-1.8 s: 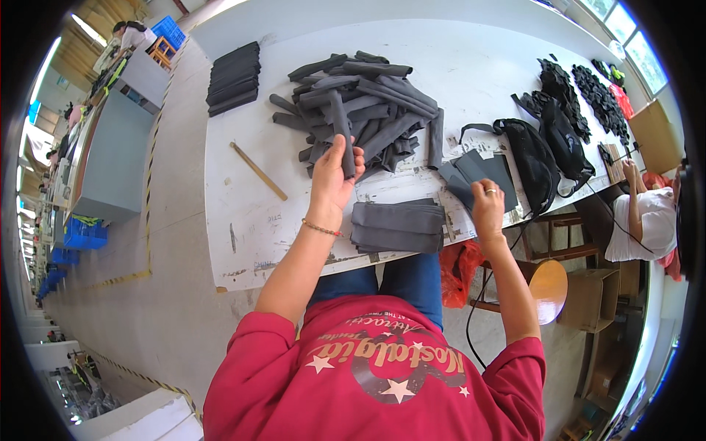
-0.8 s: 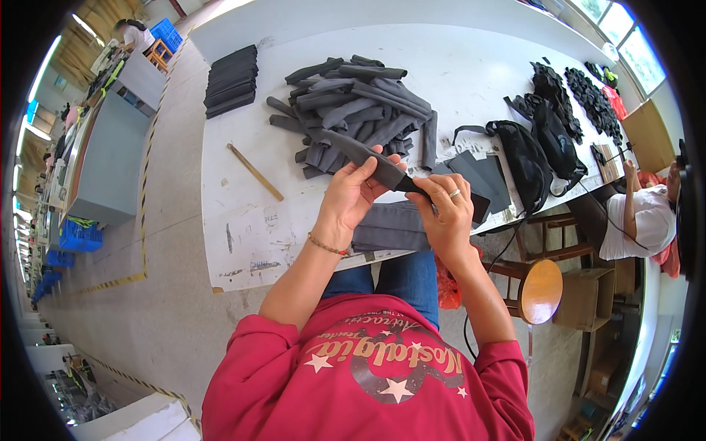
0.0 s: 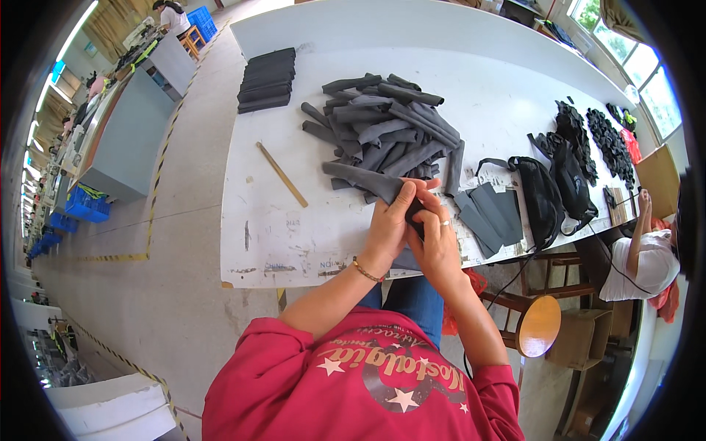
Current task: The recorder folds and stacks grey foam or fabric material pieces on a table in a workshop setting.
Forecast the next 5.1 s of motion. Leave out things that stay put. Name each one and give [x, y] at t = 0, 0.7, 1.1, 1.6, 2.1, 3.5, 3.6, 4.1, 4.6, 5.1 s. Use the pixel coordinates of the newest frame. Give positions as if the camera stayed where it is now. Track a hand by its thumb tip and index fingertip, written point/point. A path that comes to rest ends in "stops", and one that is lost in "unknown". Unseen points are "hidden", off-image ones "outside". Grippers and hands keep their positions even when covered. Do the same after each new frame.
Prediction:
grey fabric sleeve: [373, 183] [376, 189] [358, 175] [357, 180] [364, 180] [404, 214] [408, 243] [416, 239] stops
grey fabric sleeve: hidden hidden hidden hidden hidden [420, 163] [420, 163] [420, 163] [413, 150] [404, 157]
left hand: [410, 183]/[424, 187] [379, 165]/[396, 163] [378, 167]/[398, 169] [371, 164]/[393, 160] [380, 170]/[399, 163] [371, 190]/[375, 189] [383, 226]/[379, 224] [393, 178]/[390, 172] [402, 148]/[405, 158] [385, 157]/[402, 162]
right hand: [411, 227]/[419, 213] [422, 234]/[427, 219] [423, 229]/[425, 220] [417, 224]/[420, 217] [421, 219]/[425, 214] [446, 219]/[449, 220] [447, 245]/[452, 243] [465, 242]/[472, 241] [471, 235]/[478, 219] [483, 224]/[482, 218]

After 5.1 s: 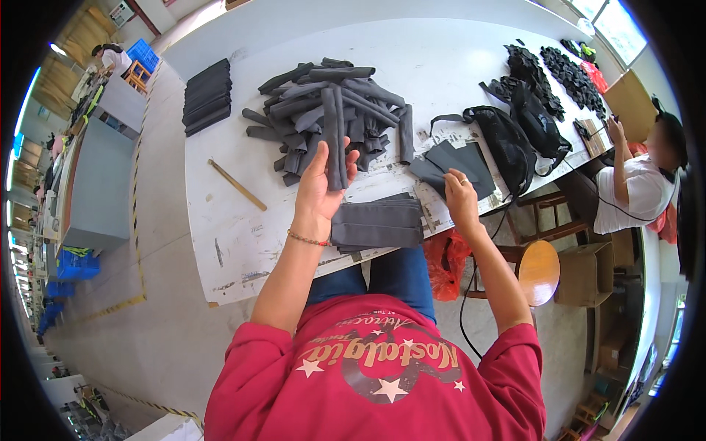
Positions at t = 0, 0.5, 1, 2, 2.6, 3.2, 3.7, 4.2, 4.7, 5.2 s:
grey fabric sleeve: [334, 138] [333, 151] [337, 155] [305, 170] [307, 164] [303, 168] [305, 166] [263, 161] [314, 167] [368, 195]
flat dark insert strip: [436, 178] [433, 174] [418, 184] [377, 194] hidden hidden hidden hidden hidden hidden
left hand: [321, 143]/[341, 143] [335, 150]/[337, 143] [346, 151]/[349, 147] [336, 154]/[348, 155] [339, 151]/[351, 150] [330, 156]/[356, 153] [340, 161]/[366, 160] [282, 143]/[308, 127] [321, 149]/[346, 135] [325, 182]/[326, 180]
right hand: [448, 184]/[445, 177] [422, 186]/[432, 170] [401, 192]/[398, 172] [379, 204]/[381, 189] [388, 205]/[392, 193] [376, 194]/[379, 190] [367, 192]/[368, 186] [431, 165]/[425, 162] [373, 176]/[376, 176] [411, 185]/[413, 182]

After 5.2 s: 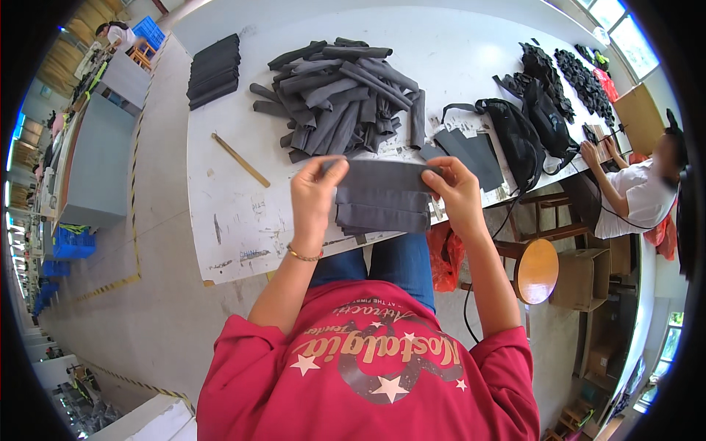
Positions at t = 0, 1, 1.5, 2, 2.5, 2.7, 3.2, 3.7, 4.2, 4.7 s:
grey fabric sleeve: [382, 176] [390, 200] [390, 200] [390, 200] [390, 200] [390, 200] hidden hidden hidden hidden
grey fabric sleeve: [418, 119] [417, 110] [371, 88] [341, 118] [353, 124] [355, 126] [318, 127] [332, 139] stops
flat dark insert strip: hidden [439, 173] [464, 147] [427, 164] [438, 158] [442, 159] [387, 174] hidden hidden hidden
left hand: [337, 160]/[339, 159] [414, 127]/[403, 119] [368, 99]/[369, 100] [347, 115]/[350, 110] [363, 123]/[364, 117] [374, 128]/[368, 121] [369, 133]/[389, 134] [355, 127]/[375, 124] stops
right hand: [426, 171]/[428, 168] [443, 191]/[444, 186] [470, 158]/[479, 140] [420, 177]/[427, 147] [430, 162]/[428, 148] [414, 162]/[420, 137] [383, 180]/[391, 161] [400, 187]/[405, 175] [399, 179]/[407, 175] [391, 177]/[402, 171]

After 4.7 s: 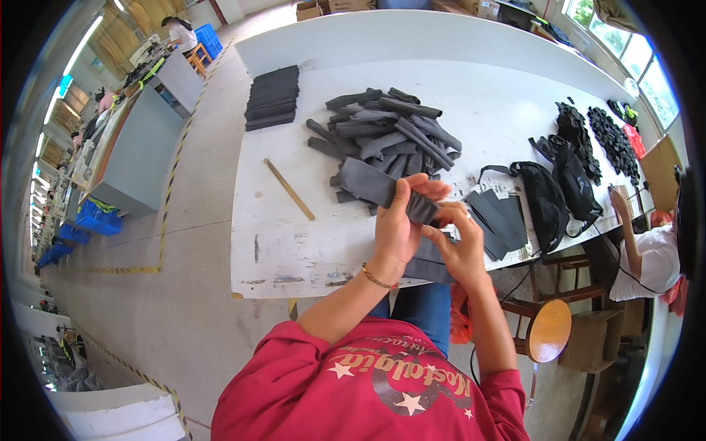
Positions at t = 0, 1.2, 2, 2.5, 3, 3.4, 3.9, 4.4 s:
grey fabric sleeve: [386, 190] [416, 241] stops
grey fabric sleeve: hidden [392, 181] [394, 174] [404, 169] [383, 177] [386, 183] stops
flat dark insert strip: hidden hidden hidden hidden [470, 217] [465, 214] [475, 197] [447, 227]
left hand: [398, 180]/[423, 178] [378, 223]/[376, 221] [395, 185]/[384, 177] [389, 175]/[392, 177] [386, 175]/[390, 173] [388, 180]/[391, 179] [392, 179]/[394, 175] [398, 176]/[399, 172]
right hand: [428, 228]/[438, 224] [458, 241]/[458, 238] [477, 236]/[484, 229] [475, 242]/[476, 238] [481, 220]/[487, 213] [463, 211]/[470, 203] [473, 196]/[480, 182] [438, 237]/[448, 213]

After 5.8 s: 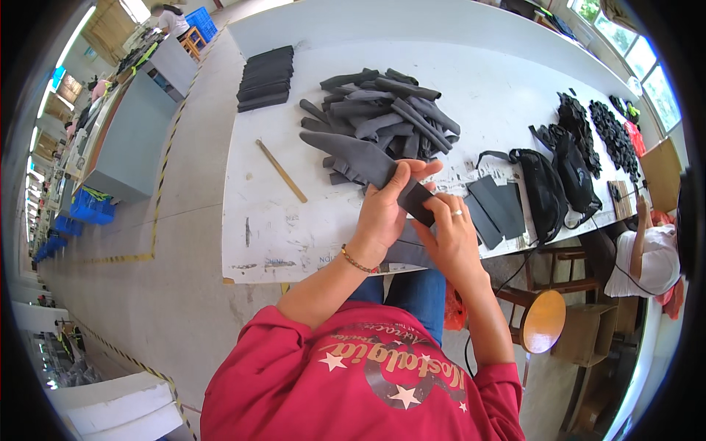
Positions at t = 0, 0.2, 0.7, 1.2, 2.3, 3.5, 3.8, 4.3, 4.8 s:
grey fabric sleeve: [360, 159] [372, 165] [376, 173] [359, 178] [381, 180] [403, 197] [408, 201] [415, 229] [416, 231]
left hand: [402, 163]/[420, 166] [422, 179]/[439, 179] [396, 162]/[415, 156] [393, 171]/[415, 168] [379, 166]/[406, 169] [364, 178]/[377, 167] [362, 168]/[373, 165] [382, 198]/[376, 193] [369, 146]/[362, 147]
right hand: [421, 221]/[428, 206] [421, 221]/[428, 207] [434, 212]/[437, 204] [425, 209]/[427, 205] [404, 206]/[412, 195] [435, 220]/[445, 218] [446, 213]/[449, 212] [452, 232]/[459, 228] [454, 232]/[465, 227]

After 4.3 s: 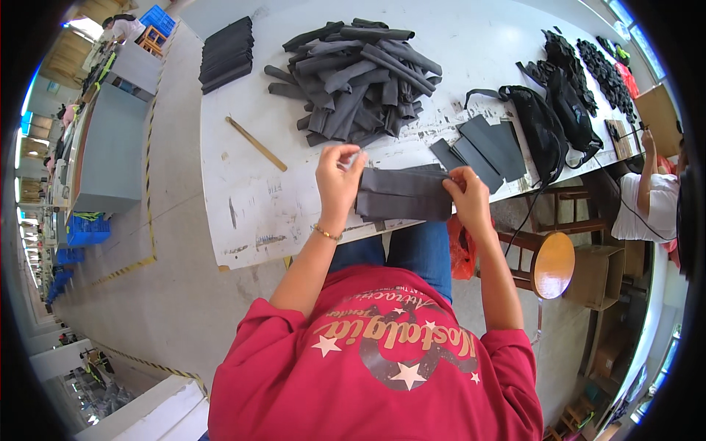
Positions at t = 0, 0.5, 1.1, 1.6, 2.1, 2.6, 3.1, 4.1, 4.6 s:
grey fabric sleeve: hidden [343, 108] [358, 103] [365, 116] [364, 112] [371, 118] [334, 108] [350, 120] [347, 126]
flat dark insert strip: [449, 159] [449, 159] [475, 159] [457, 152] [440, 173] [474, 159] [400, 158] hidden hidden
left hand: [363, 154]/[357, 151] [342, 102]/[334, 104] [362, 107]/[365, 95] [370, 116]/[371, 98] [374, 108]/[373, 107] [385, 113]/[388, 109] [391, 119]/[410, 121] [367, 111]/[392, 105] [364, 116]/[389, 111]
right hand: [446, 182]/[453, 176] [449, 180]/[459, 173] [483, 159]/[479, 144] [440, 168]/[459, 160] [431, 189]/[435, 158] [446, 158]/[445, 143] [401, 173]/[410, 155] [417, 163]/[423, 158] [405, 164]/[411, 154]

